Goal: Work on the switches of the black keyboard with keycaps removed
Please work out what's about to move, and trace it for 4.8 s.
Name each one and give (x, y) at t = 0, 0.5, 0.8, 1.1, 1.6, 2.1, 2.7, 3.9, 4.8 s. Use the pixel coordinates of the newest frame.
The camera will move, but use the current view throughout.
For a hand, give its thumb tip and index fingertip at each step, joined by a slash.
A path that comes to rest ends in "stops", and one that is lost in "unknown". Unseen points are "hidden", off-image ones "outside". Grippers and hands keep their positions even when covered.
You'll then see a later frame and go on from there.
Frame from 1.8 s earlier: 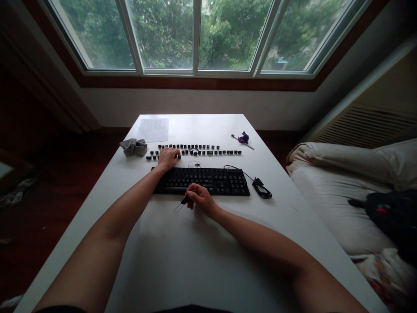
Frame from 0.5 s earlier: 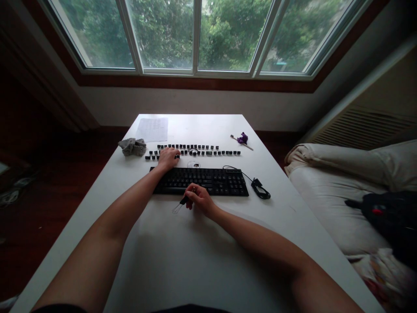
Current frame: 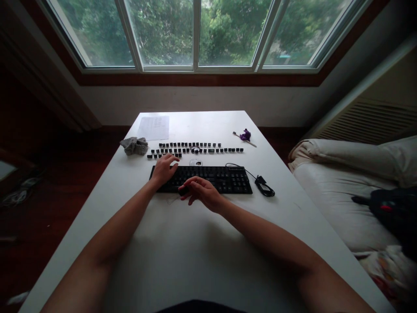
wire keycap puller with black handle: (183, 190) (195, 161) (190, 161) (186, 162) (187, 168) (196, 165) (198, 167) (199, 168) (201, 170)
black keycap: hidden hidden hidden hidden hidden (188, 171) (190, 170) (192, 171) (186, 151)
left hand: (176, 164)/(179, 162) (181, 189)/(181, 175) (182, 190)/(185, 178) (182, 189)/(186, 179) (182, 188)/(186, 178) (182, 189)/(184, 180) (188, 177)/(191, 172) (189, 172)/(193, 172) (185, 155)/(189, 153)
right hand: (191, 184)/(186, 186) (199, 159)/(199, 156) (190, 159)/(190, 157) (186, 161)/(185, 160) (186, 168)/(187, 168) (200, 164)/(202, 164) (201, 167)/(202, 167) stops

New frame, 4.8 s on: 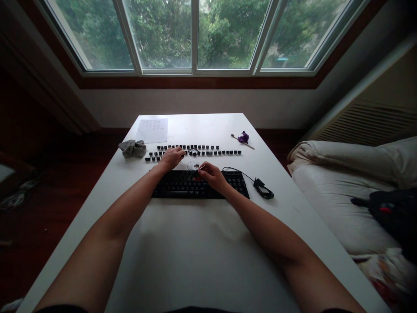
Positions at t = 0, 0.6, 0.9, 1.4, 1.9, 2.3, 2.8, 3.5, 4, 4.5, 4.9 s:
wire keycap puller with black handle: (197, 173) (197, 173) (195, 172) (193, 167) (183, 171) (194, 171) (195, 173) (195, 174) (197, 176) stops
black keycap: hidden hidden hidden hidden hidden (187, 175) (189, 175) (189, 176) (183, 159) (186, 155) (187, 157)
left hand: (182, 158)/(186, 156) (182, 160)/(187, 156) (179, 159)/(183, 154) (183, 184)/(184, 176) (182, 186)/(183, 177) (182, 184)/(181, 176) (185, 182)/(188, 176) (186, 181)/(190, 177) (183, 162)/(185, 157) (186, 158)/(189, 156) (187, 158)/(189, 157)
right hand: (199, 172)/(200, 171) (198, 173)/(199, 172) (198, 171)/(200, 171) (195, 165)/(195, 165) (185, 173)/(183, 174) (194, 173)/(194, 173) (198, 174)/(198, 173) (197, 176)/(198, 176) (198, 179)/(199, 179) stops

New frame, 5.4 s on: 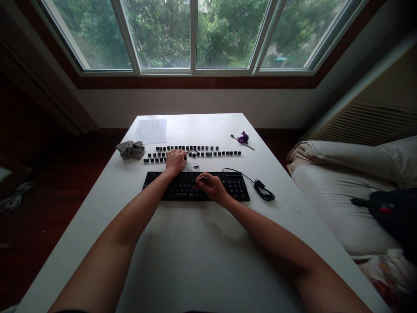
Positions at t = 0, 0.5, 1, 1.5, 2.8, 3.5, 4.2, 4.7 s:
wire keycap puller with black handle: (197, 180) (200, 175) (198, 170) (191, 171) (196, 174) stops
left hand: (185, 161)/(187, 158) (185, 163)/(187, 160) (190, 180)/(194, 179) (184, 180)/(192, 178) (187, 179)/(193, 178) (189, 181)/(193, 178) (188, 181)/(192, 179) (187, 180)/(192, 175)
right hand: (197, 183)/(198, 182) (206, 171)/(208, 172) (202, 169)/(201, 167) (191, 169)/(191, 169) (200, 169)/(204, 173) (199, 173)/(201, 176) stops

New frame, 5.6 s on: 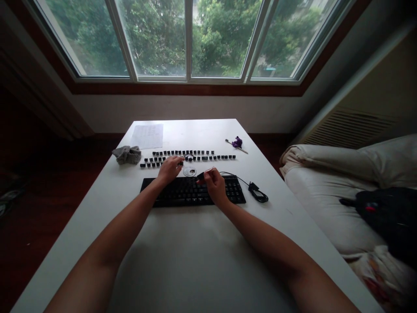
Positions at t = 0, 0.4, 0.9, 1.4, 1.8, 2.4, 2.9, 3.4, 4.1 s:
wire keycap puller with black handle: (200, 177) (199, 177) (200, 178) (200, 178) (199, 175) (196, 175) (196, 174) (195, 182) (188, 185)
left hand: (181, 166)/(185, 161) (185, 166)/(191, 162) (185, 166)/(189, 162) (186, 165)/(189, 162) (184, 174)/(187, 171) (186, 192)/(189, 182) (186, 192)/(189, 183) (184, 192)/(187, 182) (188, 192)/(187, 185)
right hand: (205, 172)/(206, 177) (205, 173)/(206, 177) (203, 175)/(204, 179) (203, 175)/(204, 179) (203, 171)/(203, 174) (197, 175)/(196, 177) (197, 171)/(197, 173) (199, 187)/(196, 185) (189, 185)/(189, 186)

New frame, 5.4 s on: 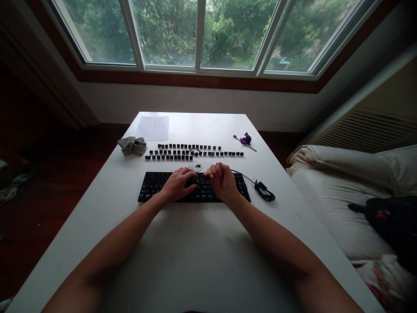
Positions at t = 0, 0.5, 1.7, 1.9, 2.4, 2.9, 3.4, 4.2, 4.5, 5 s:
wire keycap puller with black handle: (205, 175) (204, 176) (209, 176) (209, 176) (209, 176) (215, 172) (203, 163) (199, 168) (205, 174) (215, 169)
black keycap: (199, 177) (199, 177) (199, 154) (199, 155) (198, 155) stops
left hand: (196, 186)/(198, 178) (195, 182)/(201, 180) (196, 158)/(203, 153) (197, 159)/(203, 154) (197, 159)/(202, 154) (196, 164)/(199, 161) (196, 173)/(198, 172) (195, 173)/(197, 172) (195, 173)/(197, 173) (204, 180)/(208, 174)
right hand: (220, 162)/(223, 175) (217, 162)/(222, 176) (219, 165)/(225, 178) (218, 166)/(224, 179) (218, 166)/(224, 179) (223, 159)/(228, 172) (202, 154)/(209, 164) (199, 167)/(204, 177) (213, 162)/(220, 174) (228, 156)/(233, 169)

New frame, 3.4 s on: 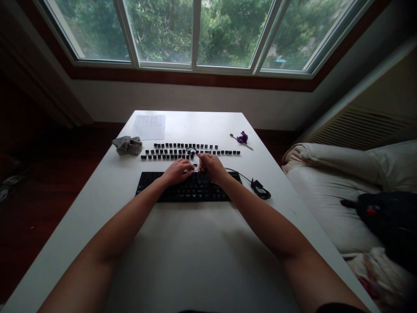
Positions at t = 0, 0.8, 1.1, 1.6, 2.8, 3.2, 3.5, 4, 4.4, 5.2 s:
wire keycap puller with black handle: (199, 163) (195, 168) (201, 174) (212, 169) (212, 167) (211, 168) (208, 170) (211, 169) (213, 168) (215, 168)
black keycap: hidden hidden hidden (204, 173) (203, 169) (201, 167) (202, 170) (197, 164) (194, 157) (201, 155)
left hand: (193, 173)/(195, 172) (191, 173)/(194, 172) (192, 173)/(194, 173) (201, 180)/(205, 173) (202, 172)/(206, 168) (202, 171)/(203, 165) (201, 173)/(203, 170) (197, 169)/(200, 164) (192, 162)/(196, 157) (199, 159)/(203, 156)
right hand: (198, 154)/(205, 164) (195, 167)/(201, 177) (210, 162)/(216, 174) (224, 156)/(229, 168) (216, 157)/(214, 164) (211, 162)/(211, 167) (207, 166)/(209, 171) (212, 162)/(213, 168) stops

